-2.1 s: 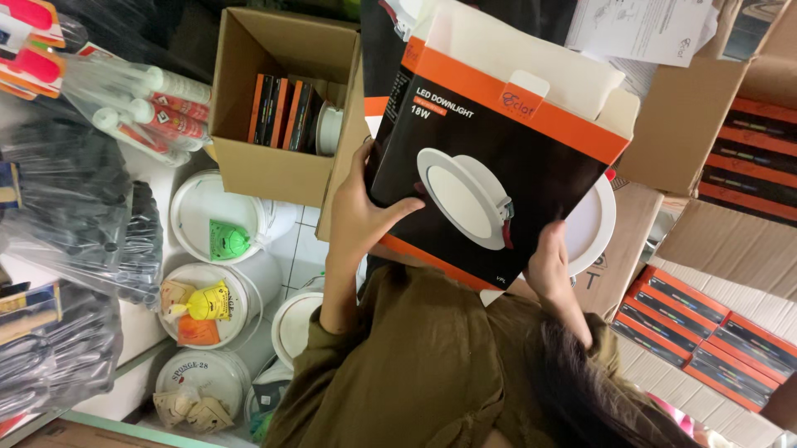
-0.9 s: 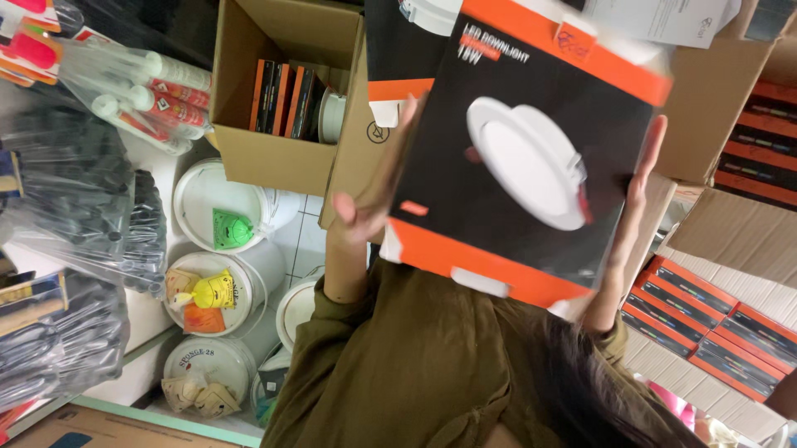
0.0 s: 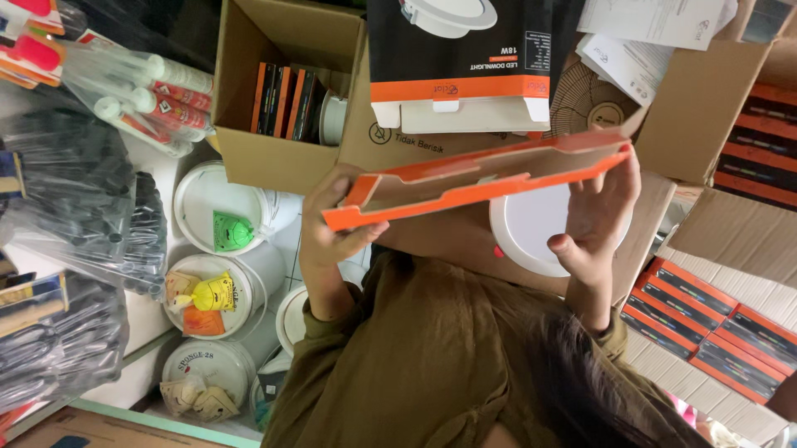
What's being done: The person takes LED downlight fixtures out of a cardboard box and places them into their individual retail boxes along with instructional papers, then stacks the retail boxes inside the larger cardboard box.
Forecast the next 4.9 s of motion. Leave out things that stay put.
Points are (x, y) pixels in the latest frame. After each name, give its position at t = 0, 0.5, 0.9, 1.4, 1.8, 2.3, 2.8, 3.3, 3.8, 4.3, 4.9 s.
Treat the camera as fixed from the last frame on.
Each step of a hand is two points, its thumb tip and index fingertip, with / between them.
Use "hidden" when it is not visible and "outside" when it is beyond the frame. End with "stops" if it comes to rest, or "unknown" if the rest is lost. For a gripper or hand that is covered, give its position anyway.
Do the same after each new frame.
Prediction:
black and orange LED downlight retail box: (479, 180) (453, 249) (462, 260) (467, 247) (471, 243) (466, 235) (459, 227) (469, 214) (467, 218) (471, 220) (472, 227)
left hand: (387, 220)/(366, 178) (380, 293)/(357, 264) (388, 302)/(373, 269) (392, 285)/(365, 227) (411, 289)/(381, 240) (411, 289)/(382, 252) (373, 255)/(360, 232) (361, 223)/(365, 187) (364, 209)/(350, 183) (369, 217)/(394, 214) (428, 281)/(394, 230)
right hand: (552, 240)/(629, 151) (535, 280)/(613, 211) (570, 316)/(580, 304) (572, 285)/(576, 284) (574, 289)/(584, 274) (542, 264)/(571, 231) (525, 259)/(566, 198) (544, 252)/(604, 174) (545, 243)/(563, 204) (565, 260)/(591, 227) (513, 257)/(544, 226)

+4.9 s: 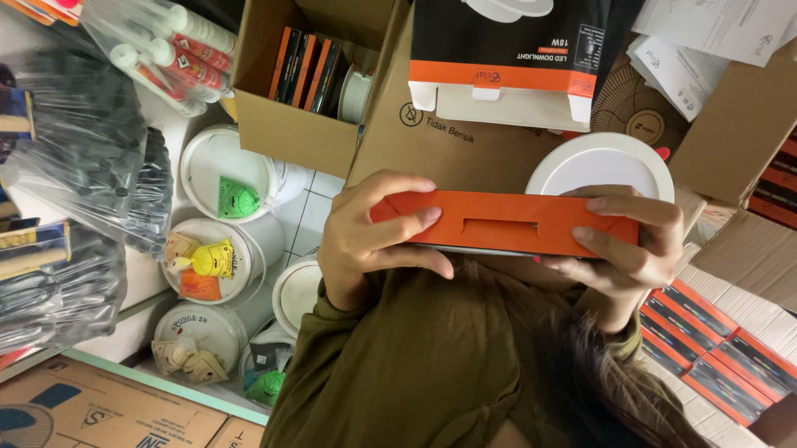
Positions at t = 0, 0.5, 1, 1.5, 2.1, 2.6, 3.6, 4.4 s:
black and orange LED downlight retail box: (504, 224) (506, 220) (509, 225) (507, 222) (534, 232) (526, 233) (485, 237) (495, 237)
left hand: (453, 274)/(425, 217) (456, 256)/(431, 217) (453, 256)/(436, 224) (455, 235)/(432, 203) (462, 262)/(439, 224) (460, 260)/(429, 230) (460, 304)/(421, 263) (477, 296)/(455, 266)
right hand: (539, 259)/(579, 231) (543, 253)/(581, 221) (543, 275)/(561, 272) (552, 281)/(561, 275) (590, 272)/(620, 243) (582, 273)/(614, 240) (554, 267)/(562, 228) (532, 280)/(563, 236)

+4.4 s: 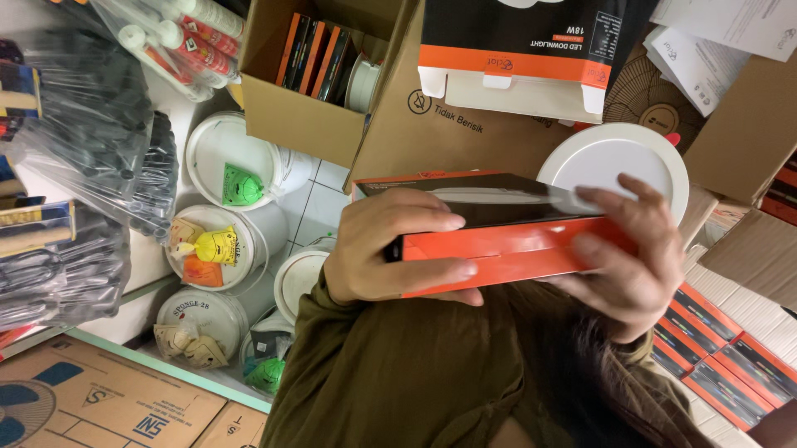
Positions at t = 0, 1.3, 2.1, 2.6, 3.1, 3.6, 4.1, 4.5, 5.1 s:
black and orange LED downlight retail box: (504, 234) (570, 100) (516, 120) (526, 195) (508, 202) (502, 200) (498, 162) (507, 174) (533, 204)
left hand: (485, 293)/(465, 262) (378, 187)/(278, 133) (384, 187)/(345, 111) (455, 239)/(421, 134) (423, 241)/(435, 225) (367, 247)/(416, 229) (367, 214)/(359, 138) (338, 187)/(381, 148) (317, 190)/(386, 153)
right hand: (540, 279)/(575, 235) (690, 190)/(679, 155) (595, 198)/(678, 152) (573, 231)/(634, 211) (571, 233)/(595, 230) (601, 213)/(652, 210) (548, 206)/(631, 172) (630, 252)/(627, 174) (626, 199)/(670, 152)

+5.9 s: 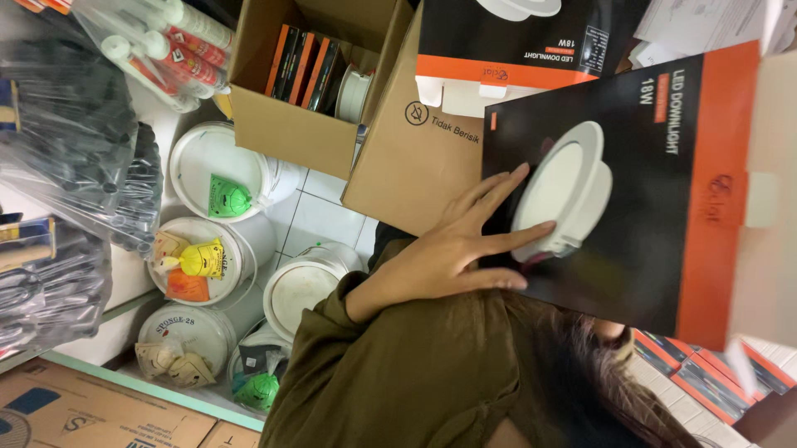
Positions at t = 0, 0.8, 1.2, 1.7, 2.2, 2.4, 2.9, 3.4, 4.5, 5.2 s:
black and orange LED downlight retail box: (623, 193) (560, 162) (497, 210) (486, 193) (492, 199) (492, 195) (491, 209) (480, 179) (501, 136) (463, 159)
round white LED downlight: (601, 185) (601, 185) (601, 185) (601, 185) (601, 185) (601, 185) (601, 185) (603, 204) (762, 116) (678, 77)
left hand: (520, 299)/(546, 230) (479, 193)/(427, 126) (360, 206)/(304, 164) (379, 182)/(354, 159) (370, 206)/(362, 152) (384, 226)/(371, 147) (411, 229)/(383, 168) (398, 219)/(348, 155) (455, 178)/(429, 105) (455, 199)/(430, 120)
right hand: (668, 202)/(679, 148) (723, 240)/(709, 161) (616, 231)/(685, 188) (593, 241)/(628, 198) (594, 245)/(641, 176) (587, 259)/(628, 152) (556, 255)/(603, 181) (620, 181)/(642, 129) (684, 168)/(706, 135) (708, 133)/(722, 102)

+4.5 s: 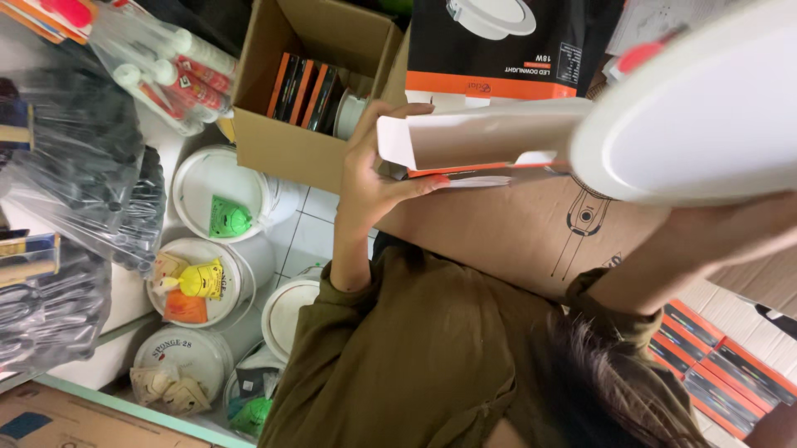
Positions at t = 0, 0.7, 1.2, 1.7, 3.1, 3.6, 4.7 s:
black and orange LED downlight retail box: (492, 143) (456, 165) (505, 165) (486, 168) (524, 179) (522, 178) (492, 165)
round white LED downlight: (710, 112) (635, 79) (521, 168) (461, 169) (506, 178) (506, 177) (484, 181)
white instruction sheet: (660, 19) (660, 19) (660, 19) (660, 19) (678, 36) (684, 40) (656, 88)
left hand: (450, 183)/(424, 115) (450, 203)/(426, 129) (450, 221)/(432, 142) (442, 219)/(421, 141) (438, 225)/(427, 143) (441, 227)/(430, 144) (454, 235)/(413, 123)
right hand: (662, 172)/(681, 141) (680, 138)/(691, 110) (615, 198)/(633, 173) (548, 206)/(546, 188) (615, 75)/(623, 66) (632, 83)/(645, 86) (707, 128)/(715, 99)

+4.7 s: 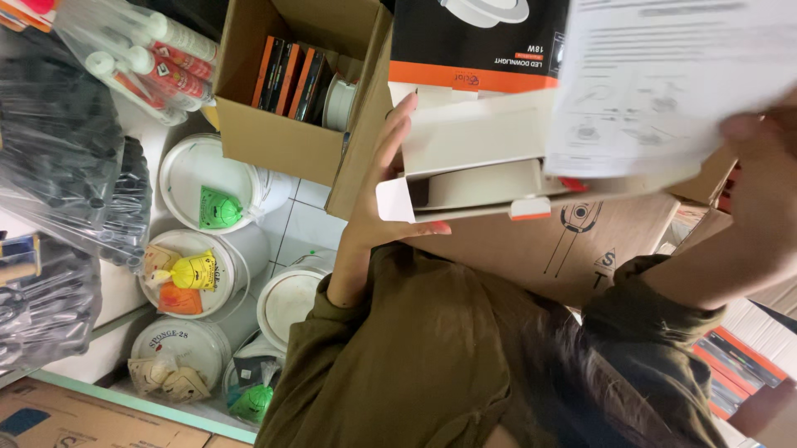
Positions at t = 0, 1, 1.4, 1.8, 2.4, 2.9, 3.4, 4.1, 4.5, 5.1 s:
black and orange LED downlight retail box: (492, 162) (524, 160) (525, 159) (535, 161) (542, 173) (543, 195) (520, 188) (536, 160) (537, 162) (529, 171)
round white LED downlight: (486, 187) (489, 186) (478, 178) (491, 187) (502, 195) hidden hidden hidden hidden hidden
white instruction sheet: (666, 81) (647, 184) (567, 178) hidden hidden hidden hidden hidden hidden hidden
left hand: (452, 234)/(409, 118) (452, 240)/(445, 164) (453, 239)/(447, 163) (454, 232)/(416, 134) (459, 235)/(455, 202) (466, 210)/(457, 180) (449, 207)/(424, 161) (451, 173)/(456, 163) (458, 177)/(454, 166) (451, 215)/(448, 182)
right hand: (716, 122)/(725, 92) (684, 163)/(706, 133) (613, 196)/(632, 142) (681, 191)/(714, 137) (658, 180)/(672, 136) (627, 231)/(637, 208) (595, 183)/(621, 182) (549, 209)/(549, 188) (549, 223)/(554, 213) (586, 200)/(591, 178)

